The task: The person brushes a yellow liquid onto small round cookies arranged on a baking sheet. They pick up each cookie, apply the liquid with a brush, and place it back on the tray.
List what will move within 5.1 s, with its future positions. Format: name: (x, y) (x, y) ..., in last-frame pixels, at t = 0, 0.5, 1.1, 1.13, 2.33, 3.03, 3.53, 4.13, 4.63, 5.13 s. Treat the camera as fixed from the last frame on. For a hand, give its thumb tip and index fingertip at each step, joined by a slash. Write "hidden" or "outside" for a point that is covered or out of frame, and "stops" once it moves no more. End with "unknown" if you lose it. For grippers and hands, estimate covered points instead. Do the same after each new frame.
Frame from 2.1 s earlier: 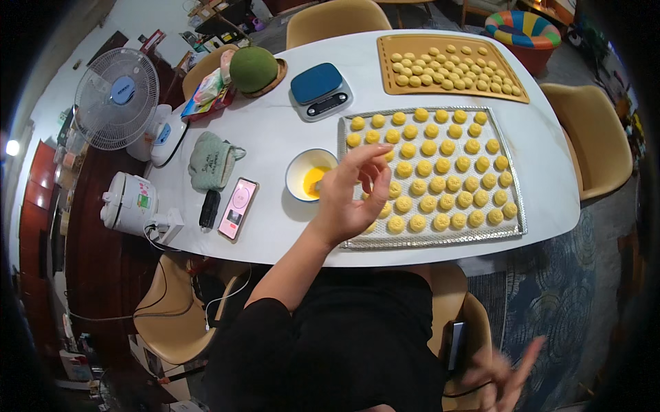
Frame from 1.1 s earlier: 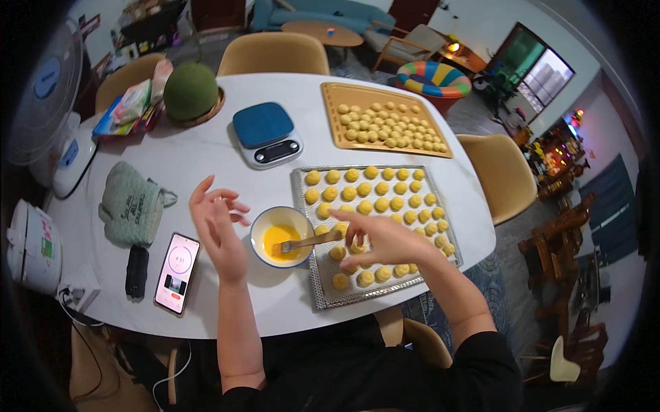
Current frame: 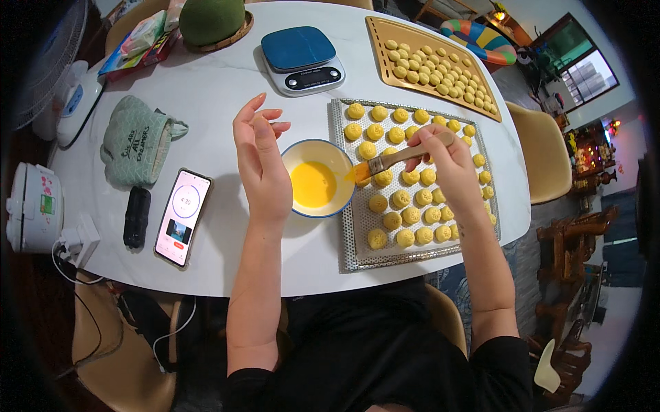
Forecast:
wooden-handled pastry brush: (397, 157) (382, 192) (378, 169) (380, 170) (506, 215) (436, 222) (446, 206) (449, 208) stops
small round yellow cookie: (377, 239) (377, 239) (377, 239) (377, 239) (377, 239) (398, 233) (401, 228) (404, 227) (407, 225) (409, 223)
left hand: (255, 121)/(267, 98) (268, 124)/(279, 102) (267, 123)/(278, 102) (269, 123)/(279, 102) (374, 251)/(370, 229) (398, 250)/(393, 220) (401, 241)/(399, 210) (405, 234)/(398, 208) (404, 234)/(403, 206) (405, 229)/(406, 209)
right hand: (424, 133)/(410, 144) (401, 208)/(398, 200) (404, 153)/(392, 165) (404, 152)/(391, 166) (524, 223)/(515, 216) (473, 198)/(454, 207) (483, 182)/(467, 187) (489, 188)/(470, 196) stops

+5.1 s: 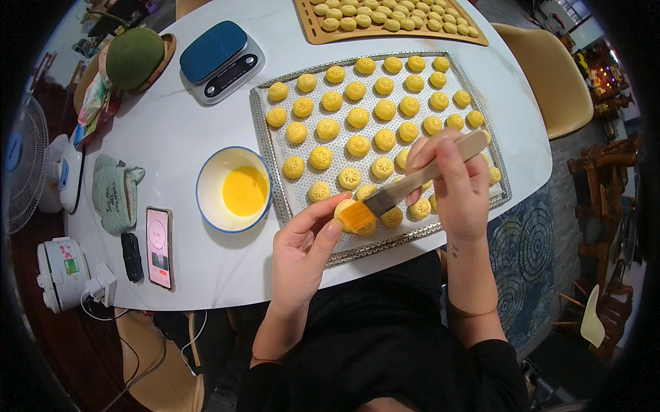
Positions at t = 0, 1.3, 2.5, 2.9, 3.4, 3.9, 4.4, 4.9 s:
wooden-handled pastry brush: (410, 183) (399, 182) (442, 180) (460, 187) (466, 185) (470, 187) (450, 163) (242, 202)
small round yellow cookie: (349, 214) (336, 211) (329, 237) (318, 239) (318, 245) stops
small round yellow cookie: (366, 227) (366, 227) (366, 227) (366, 227) (366, 227) (365, 226) (361, 243) (289, 272)
left hand: (339, 225)/(343, 197) (312, 221)/(334, 203) (326, 239)/(320, 233) (305, 236)/(303, 236) (325, 255)/(318, 237) (361, 245)/(361, 221) (362, 262)/(359, 234) (291, 287)/(278, 252)
right hand: (447, 144)/(419, 162) (435, 148)/(409, 164) (473, 138)/(453, 154) (494, 151)/(474, 158) (500, 153)/(482, 156) (504, 155)/(486, 163) (487, 138)/(464, 147) (239, 180)/(248, 175)

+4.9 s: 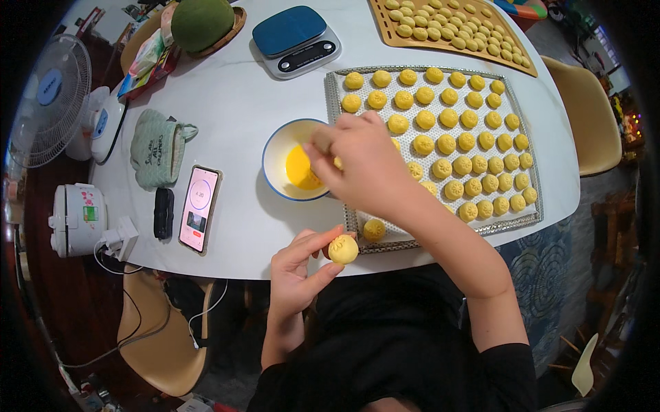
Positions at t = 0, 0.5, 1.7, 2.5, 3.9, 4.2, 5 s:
wooden-handled pastry brush: (315, 171) (390, 131) (483, 187) (462, 155) (462, 180) (465, 181) (515, 187)
small round yellow cookie: (342, 249) (339, 229) (392, 203) (405, 225) (394, 217) (398, 220) (410, 229)
left hand: (343, 265)/(337, 228) (330, 240)/(330, 208) (382, 213)/(386, 184) (403, 238)/(390, 177) (377, 212)/(413, 213) (388, 227)/(407, 213) (401, 225)/(397, 213)
right hand: (317, 150)/(325, 148) (403, 107)/(392, 121) (520, 168)/(499, 175) (477, 116)/(462, 141) (497, 150)/(473, 164) (504, 151)/(481, 163) (548, 174)/(531, 177)

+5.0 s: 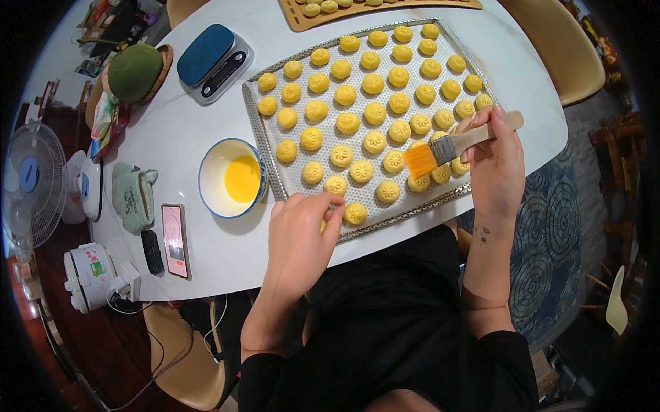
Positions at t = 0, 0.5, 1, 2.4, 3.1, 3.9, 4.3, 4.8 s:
wooden-handled pastry brush: (461, 140) (458, 134) (244, 185) (376, 152) (365, 148) (386, 136) (390, 150) (423, 133)
small round yellow cookie: (388, 192) (387, 192) (292, 256) (304, 189) (333, 209) (316, 200) (320, 199) (332, 202)
left hand: (341, 215)/(335, 204) (389, 209)/(386, 184) (297, 275)/(288, 241) (281, 208)/(297, 186) (329, 235)/(314, 184) (289, 218)/(309, 179) (291, 205)/(331, 189) (309, 206)/(340, 187)
right hand: (502, 112)/(478, 123) (498, 106)/(472, 117) (236, 170)/(246, 162) (412, 124)/(389, 134) (375, 93)/(364, 116) (426, 90)/(403, 110) (436, 105)/(408, 125) (464, 96)/(436, 114)

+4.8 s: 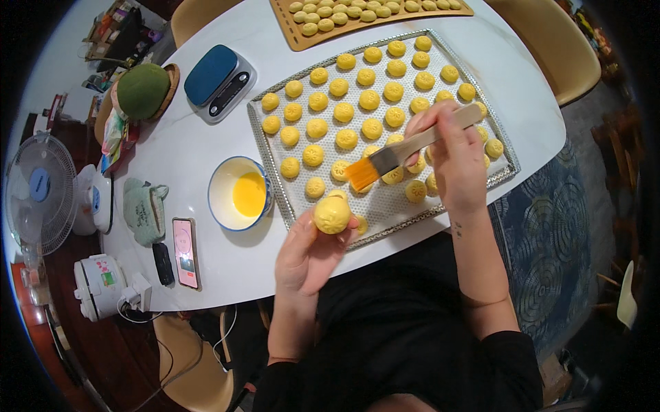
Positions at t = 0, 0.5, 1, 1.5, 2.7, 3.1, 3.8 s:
wooden-handled pastry brush: (412, 145) (477, 148) (484, 144) (428, 124) (306, 150) (336, 173) (357, 164)
small round yellow cookie: (332, 214) (395, 215) (385, 209) stops
small round yellow cookie: (416, 191) (416, 191) (416, 191) (412, 209) (265, 226) (279, 207) (324, 205)
left hand: (310, 218)/(338, 200) (399, 218)/(390, 214) (386, 200)/(377, 191) (411, 225)/(406, 198) (246, 241)/(261, 219) (261, 222)/(276, 208) (318, 224)/(308, 191)
right hand: (450, 107)/(424, 126) (518, 124)/(494, 133) (522, 124)/(503, 131) (463, 97)/(443, 105) (318, 118)/(312, 128) (359, 150)/(346, 157) (379, 113)/(367, 132)

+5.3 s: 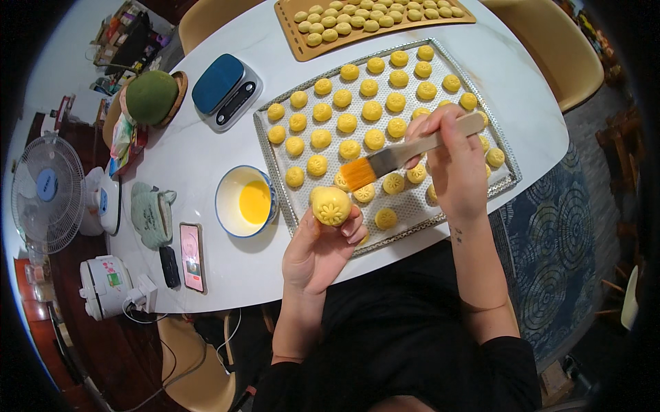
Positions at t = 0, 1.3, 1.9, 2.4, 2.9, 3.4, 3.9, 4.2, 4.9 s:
wooden-handled pastry brush: (410, 149) (515, 153) (387, 126) (250, 195) (287, 157) (318, 183) (347, 191) (353, 187) (372, 143)
small round yellow cookie: (331, 205) (413, 206) stops
small round yellow cookie: (433, 194) (433, 194) (386, 237) (278, 268) (266, 247) (276, 217) (299, 216) (318, 219) (339, 230)
left hand: (303, 219)/(337, 200) (420, 202)/(416, 190) (385, 257)/(382, 226) (265, 277)/(275, 241) (251, 262)/(261, 235) (258, 232)/(273, 215) (290, 233)/(291, 208) (318, 242)/(307, 204) (324, 243)/(325, 193)
right hand: (449, 118)/(426, 130) (549, 141)/(531, 142) (407, 107)/(392, 113) (246, 176)/(255, 174) (285, 132)/(290, 141) (340, 157)/(329, 165) (379, 155)/(362, 167) (378, 137)/(365, 157) (372, 96)/(363, 114)

